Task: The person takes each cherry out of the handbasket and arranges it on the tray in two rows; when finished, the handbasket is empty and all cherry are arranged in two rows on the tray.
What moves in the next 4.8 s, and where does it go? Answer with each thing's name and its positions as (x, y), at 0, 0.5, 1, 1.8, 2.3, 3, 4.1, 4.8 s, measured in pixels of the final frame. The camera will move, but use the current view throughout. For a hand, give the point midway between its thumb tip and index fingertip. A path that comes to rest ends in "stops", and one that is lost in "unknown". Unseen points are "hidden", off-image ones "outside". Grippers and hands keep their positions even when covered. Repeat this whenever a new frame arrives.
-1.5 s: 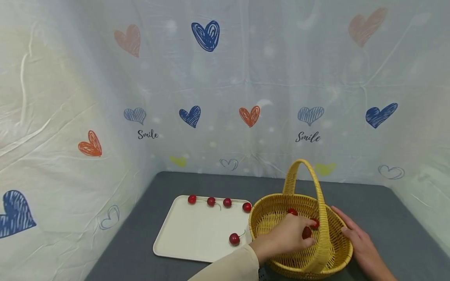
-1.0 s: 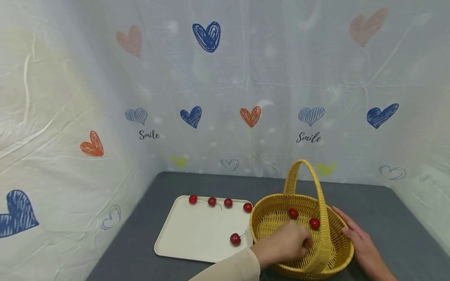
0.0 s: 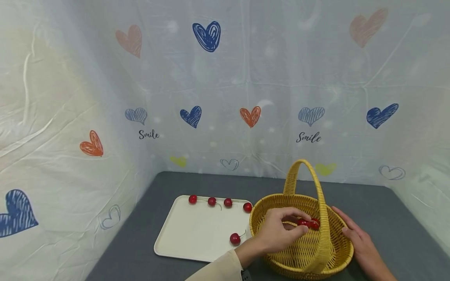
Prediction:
red cherry: (303, 223) (271, 222) (227, 224) (213, 233) (213, 235) hidden hidden hidden
left hand: (309, 225) (273, 222) (228, 225) (214, 235) (213, 234) (254, 220) (316, 217) (311, 231)

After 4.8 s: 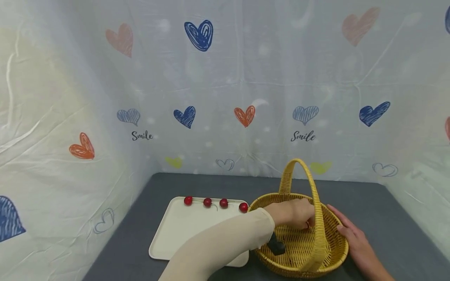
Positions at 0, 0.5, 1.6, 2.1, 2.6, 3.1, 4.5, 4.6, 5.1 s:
red cherry: (308, 225) (306, 226) (227, 224) (190, 229) (189, 233) stops
left hand: (306, 230) (305, 233) (229, 226) (192, 231) (191, 235) (189, 228) (285, 213) (287, 214) (294, 215)

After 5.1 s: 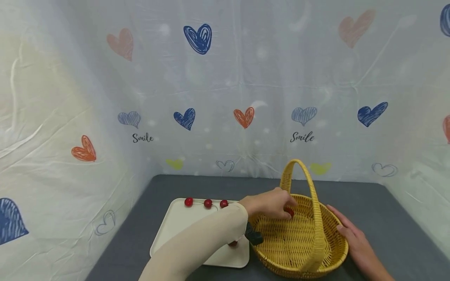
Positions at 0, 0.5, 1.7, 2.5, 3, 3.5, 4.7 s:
red cherry: (289, 212) hidden (278, 228) (251, 223) (197, 218) (169, 225) (171, 229)
left hand: (294, 215) (282, 220) (280, 230) (251, 222) (197, 219) (170, 225) (167, 223)

